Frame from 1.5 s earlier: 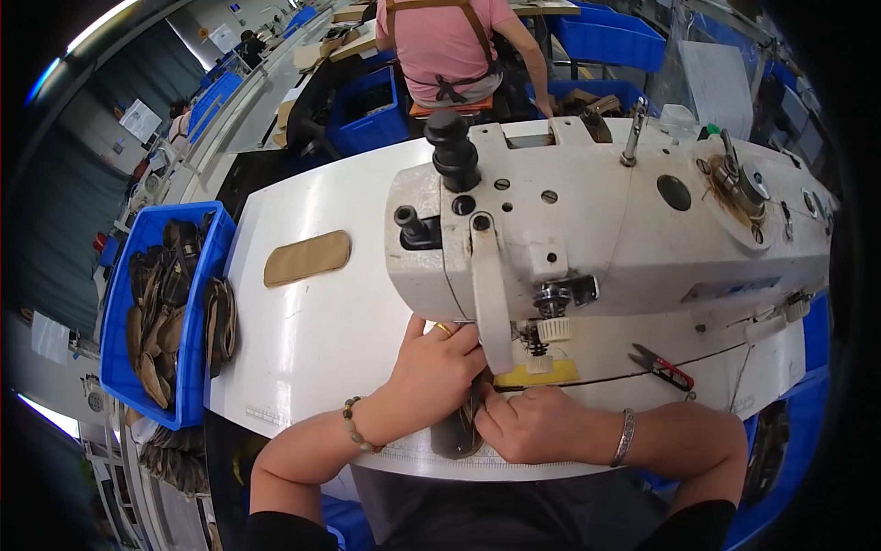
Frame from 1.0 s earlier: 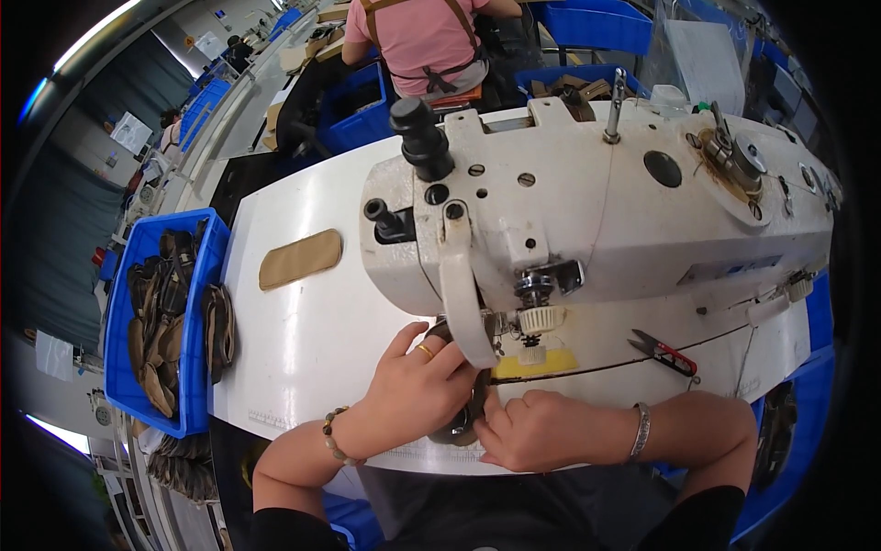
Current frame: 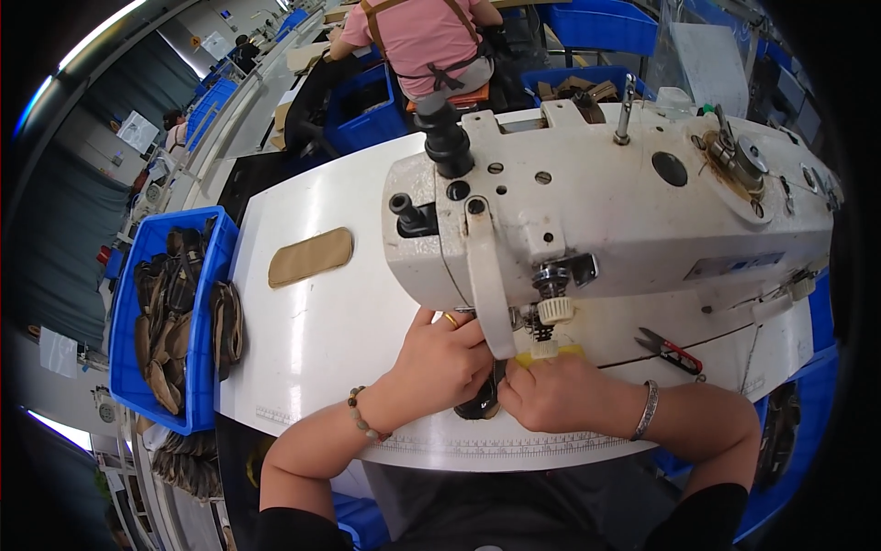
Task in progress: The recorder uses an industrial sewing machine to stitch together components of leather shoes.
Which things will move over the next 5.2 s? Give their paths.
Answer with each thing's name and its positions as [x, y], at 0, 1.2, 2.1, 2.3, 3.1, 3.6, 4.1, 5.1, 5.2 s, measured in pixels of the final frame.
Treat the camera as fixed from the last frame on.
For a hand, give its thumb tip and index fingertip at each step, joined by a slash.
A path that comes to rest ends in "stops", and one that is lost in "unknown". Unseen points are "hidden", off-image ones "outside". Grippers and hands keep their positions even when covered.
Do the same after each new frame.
dark plaid shoe piece with tan lining: [478, 390] [488, 351] [474, 335] [471, 336] [476, 331] [471, 315] [476, 338] stops
left hand: [483, 363]/[503, 344] [477, 355]/[479, 344] [476, 377]/[464, 373] [472, 378]/[474, 367] [491, 381]/[496, 367] [493, 351]/[495, 338] [465, 350]/[476, 330] [473, 359]/[488, 337] [471, 362]/[489, 339]
right hand: [517, 395]/[527, 390] [522, 377]/[515, 361] [517, 402]/[510, 382] [517, 401]/[510, 383] [518, 408]/[514, 390] [516, 382]/[508, 362] [525, 371]/[510, 354] [514, 378]/[494, 357] [516, 377]/[494, 355]

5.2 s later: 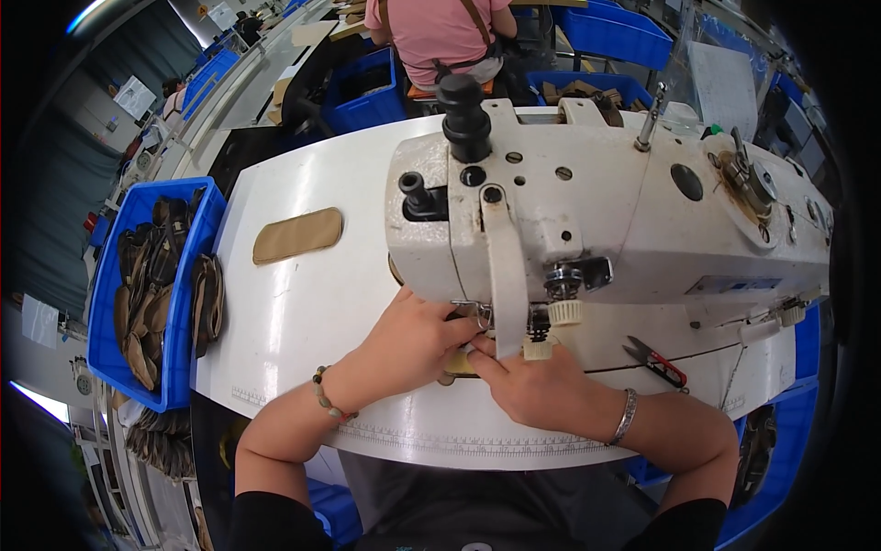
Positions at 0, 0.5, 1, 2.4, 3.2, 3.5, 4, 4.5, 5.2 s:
dark plaid shoe piece with tan lining: [461, 328] [402, 276] [398, 284] [390, 259] [404, 244] [408, 243] [410, 250] [402, 270] [394, 279]
left hand: [454, 357]/[474, 335] [455, 358]/[479, 334] [461, 351]/[478, 336] [467, 338]/[471, 320] [451, 323]/[474, 309] [451, 320]/[481, 307] [460, 333]/[485, 315] stops
right hand: [499, 376]/[478, 352] [499, 380]/[484, 357] [497, 382]/[482, 357] [500, 360]/[487, 343] [507, 362]/[485, 343] [510, 359]/[489, 337] [507, 359]/[492, 340] [509, 365]/[498, 348] [515, 354]/[505, 348]

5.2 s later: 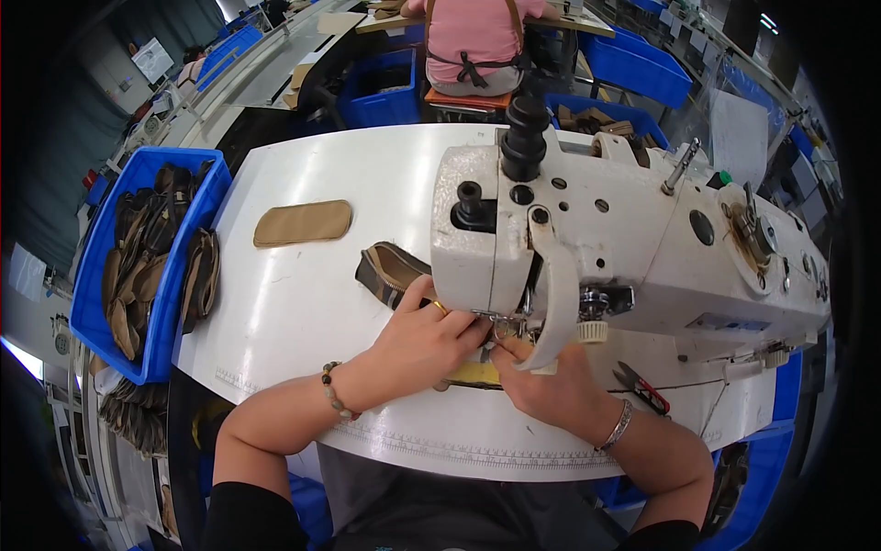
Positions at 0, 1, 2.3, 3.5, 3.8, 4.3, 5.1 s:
dark plaid shoe piece with tan lining: [398, 278] [391, 291] [373, 287] [366, 295] [365, 292] [421, 351] [746, 487]
left hand: [460, 341]/[483, 321] [454, 355]/[472, 333] [450, 333]/[477, 323] [450, 324]/[470, 314] [439, 319]/[457, 309] [431, 383]/[450, 379] [310, 275]/[312, 264]
right hand: [508, 366]/[500, 359] [504, 362]/[513, 355] [505, 364]/[514, 369] [500, 370]/[518, 372] [502, 371]/[519, 374] [497, 402]/[516, 390] [732, 486]/[746, 480]

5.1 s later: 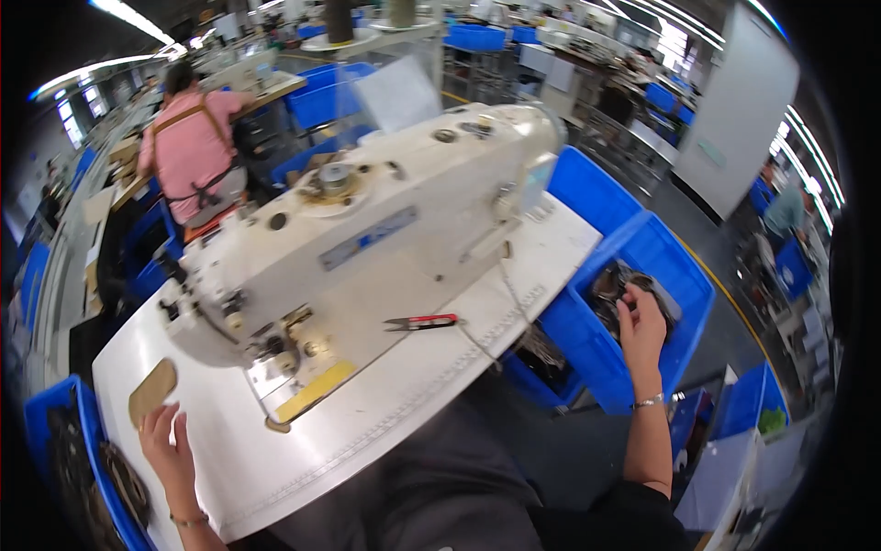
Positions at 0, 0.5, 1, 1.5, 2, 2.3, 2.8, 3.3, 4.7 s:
tan oval panel: [153, 391] [161, 388] [216, 404] [223, 416] [195, 433] [169, 437] stops
dark plaid shoe upper with label: [127, 482] [127, 482] [127, 482] [124, 463] [135, 455] [230, 426] [334, 496] [343, 500] [341, 469]
left hand: [179, 416]/[175, 407] [176, 376]/[175, 378] [257, 392]/[252, 392] [134, 473]/[129, 481] [143, 496]/[153, 492] [240, 476]/[252, 467] [277, 502]/[317, 490] [303, 453]/[316, 457] [334, 467]/[341, 458]
right hand: [621, 305]/[630, 291] [336, 445]/[354, 424] [325, 443]/[300, 421] [334, 435]/[313, 407] [327, 434]/[308, 420] [330, 467]/[309, 454] [330, 443]/[325, 441] [360, 478]/[361, 476] [320, 440]/[332, 444]

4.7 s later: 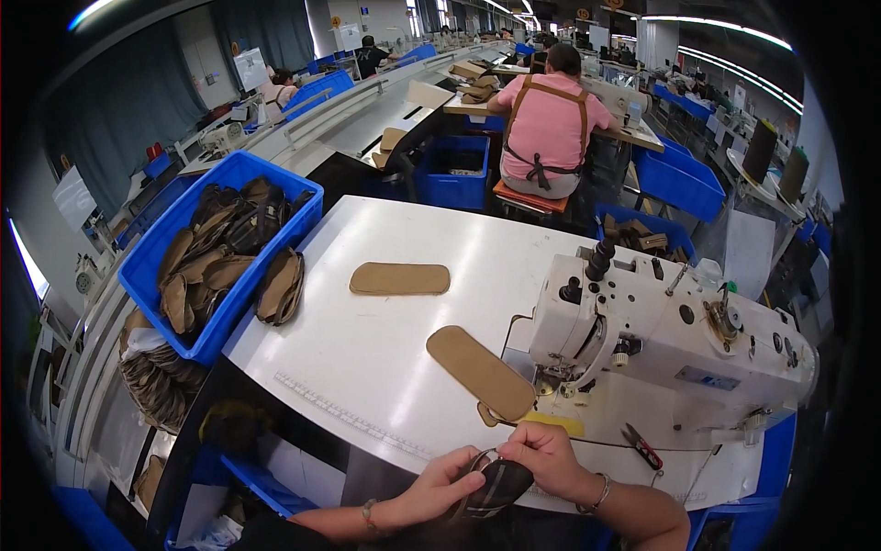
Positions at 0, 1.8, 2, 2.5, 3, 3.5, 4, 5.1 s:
tan oval panel: [480, 373] [447, 341] [433, 352] [433, 350] [434, 348] [435, 349] [437, 352] [445, 340]
dark plaid shoe upper with label: [493, 485] [467, 378] [462, 391] [462, 391] [460, 384] [461, 386] [460, 388] [473, 368]
left hand: [486, 477]/[494, 474] [514, 384]/[507, 382] [508, 392]/[499, 390] [517, 393]/[511, 391] [510, 396]/[508, 390] [507, 400]/[508, 390] [506, 395]/[505, 386] [525, 360]/[538, 349]
right hand: [500, 450]/[502, 459] [484, 448]/[487, 421] [494, 449]/[487, 433] [518, 425]/[520, 418] [513, 435]/[512, 422] [512, 436]/[513, 429] [519, 444]/[516, 423] [538, 420]/[533, 394]

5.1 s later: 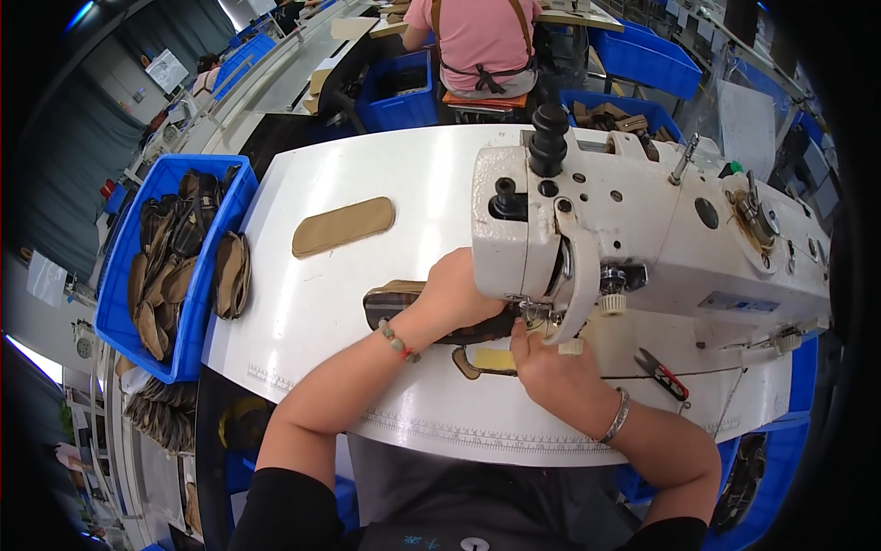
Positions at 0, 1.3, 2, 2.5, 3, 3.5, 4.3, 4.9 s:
tan oval panel: [402, 285] [411, 276] [416, 277] [408, 273] [410, 269] [410, 270] [403, 282] [397, 292]
dark plaid shoe upper with label: [438, 314] [448, 305] [441, 305] [442, 300] [442, 297] [441, 299] [437, 310] [439, 313]
left hand: [505, 286]/[518, 270] [506, 283]/[501, 266] [501, 335]/[516, 315] [509, 315]/[513, 304] [502, 313]/[512, 304] [501, 315]/[507, 301] [501, 319]/[508, 301] [507, 307]/[513, 287]
right hand: [535, 354]/[522, 325] [542, 350]/[531, 323] [538, 332]/[528, 312] [536, 323]/[533, 317] [535, 332]/[528, 322] [536, 362]/[525, 331] [535, 359]/[521, 328] [527, 347]/[522, 318]

